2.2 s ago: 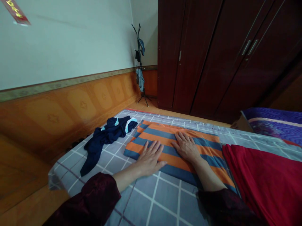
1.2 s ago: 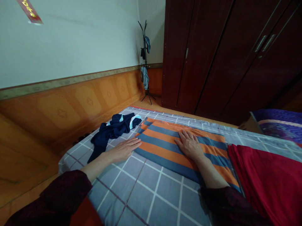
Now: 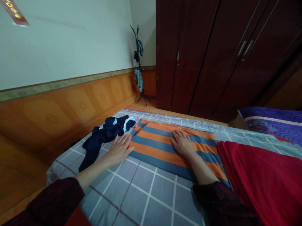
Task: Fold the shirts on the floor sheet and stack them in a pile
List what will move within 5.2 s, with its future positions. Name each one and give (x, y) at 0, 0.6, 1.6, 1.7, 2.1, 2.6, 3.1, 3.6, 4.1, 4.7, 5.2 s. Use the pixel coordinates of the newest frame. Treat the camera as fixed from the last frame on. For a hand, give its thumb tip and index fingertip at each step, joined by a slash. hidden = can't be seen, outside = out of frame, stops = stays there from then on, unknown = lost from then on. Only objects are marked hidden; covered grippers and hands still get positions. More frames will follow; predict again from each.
orange and gray striped shirt: (173, 149) (173, 149) (173, 149) (173, 149) (173, 149) (173, 149) (173, 149) (173, 149) (173, 149) (175, 150) (161, 145)
left hand: (133, 148)/(131, 137) (141, 130)/(141, 124) (158, 138)/(158, 131) (156, 137)/(158, 131) (156, 142)/(159, 135) stops
right hand: (171, 139)/(173, 132) (172, 139)/(173, 132) (168, 139)/(171, 132) (156, 143)/(161, 133) (177, 163)/(184, 150) (166, 143)/(170, 134) (177, 140)/(181, 132) (194, 149)/(202, 144) (212, 165)/(216, 171) (209, 160)/(212, 164) (180, 127)/(179, 129)

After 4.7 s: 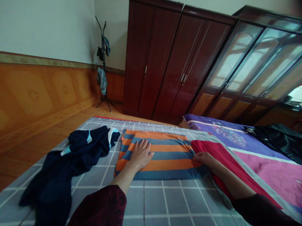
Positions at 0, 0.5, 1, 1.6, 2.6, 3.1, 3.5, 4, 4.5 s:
orange and gray striped shirt: (160, 156) (150, 155) (143, 151) (140, 153) (141, 154) (150, 167) (151, 172) (159, 173) (159, 173)
left hand: (153, 153)/(151, 144) (134, 131)/(135, 131) unknown
right hand: (193, 158)/(196, 160) (177, 135)/(175, 137) (123, 166)/(119, 155) (148, 169)/(144, 170) (167, 181)/(158, 180) (184, 179)/(177, 183) (167, 169)/(161, 158) (160, 150)/(158, 142) (159, 154)/(155, 145)

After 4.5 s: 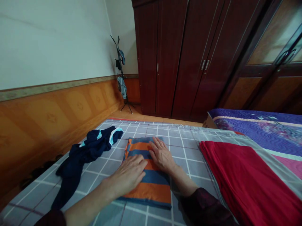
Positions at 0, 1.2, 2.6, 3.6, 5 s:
left hand: (144, 173)/(146, 168) (134, 144)/(134, 141) (114, 180)/(118, 177) (147, 153)/(148, 144) (148, 145)/(147, 137)
right hand: (151, 152)/(150, 144) (150, 156)/(152, 145) (150, 156)/(152, 145) (150, 155)/(152, 145) (144, 189)/(147, 162)

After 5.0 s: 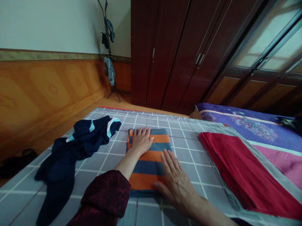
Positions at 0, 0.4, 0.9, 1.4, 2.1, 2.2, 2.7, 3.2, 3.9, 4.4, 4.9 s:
left hand: (152, 138)/(150, 129) (152, 138)/(150, 129) (152, 138)/(149, 129) (153, 138)/(153, 128) (153, 139)/(149, 130) (153, 139)/(149, 130) (174, 171)/(170, 143) (150, 156)/(148, 139) (148, 143)/(146, 132) (160, 153)/(158, 140) (154, 176)/(156, 153)
right hand: (156, 183)/(160, 157) (159, 208)/(159, 174) (161, 145)/(164, 134) (161, 145)/(161, 135) (157, 149)/(161, 136) (157, 149)/(161, 136) (158, 150)/(159, 138) (157, 150)/(160, 137) (157, 163)/(159, 146) (158, 204)/(156, 168) (175, 225)/(171, 186)

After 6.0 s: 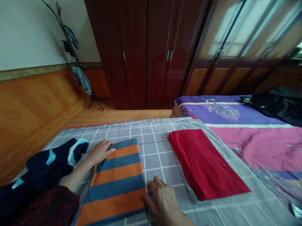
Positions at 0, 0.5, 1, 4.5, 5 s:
orange and gray striped shirt: (116, 179) (119, 167) (142, 173) (186, 140) (186, 140)
navy shirt with light blue trim: (40, 176) (40, 176) (40, 176) (97, 164) (101, 162)
left hand: (115, 149)/(114, 145) (115, 148)/(112, 147) (126, 157)/(126, 152) (86, 158)/(84, 152) (57, 157)/(61, 160)
right hand: (148, 194)/(148, 191) (140, 205)/(142, 203) (170, 208)/(172, 204) unknown

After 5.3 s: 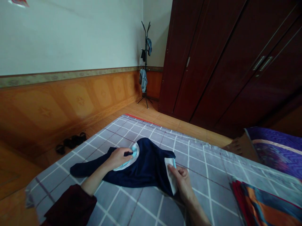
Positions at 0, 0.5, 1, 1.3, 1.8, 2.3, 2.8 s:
navy shirt with light blue trim: (139, 167) (143, 172) (143, 172) (138, 171) (135, 169) (132, 169) (130, 171)
left hand: (132, 154)/(132, 150) (128, 164)/(126, 169) (132, 159)/(129, 161) (121, 145)/(120, 145) (123, 147)/(123, 148) (124, 148)/(124, 150) (125, 148)/(125, 151)
right hand: (169, 166)/(170, 174) (189, 159)/(187, 162) (170, 165)/(171, 168) (174, 164)/(174, 167) (174, 170)/(170, 158) (158, 171)/(162, 178) (157, 174)/(158, 181)

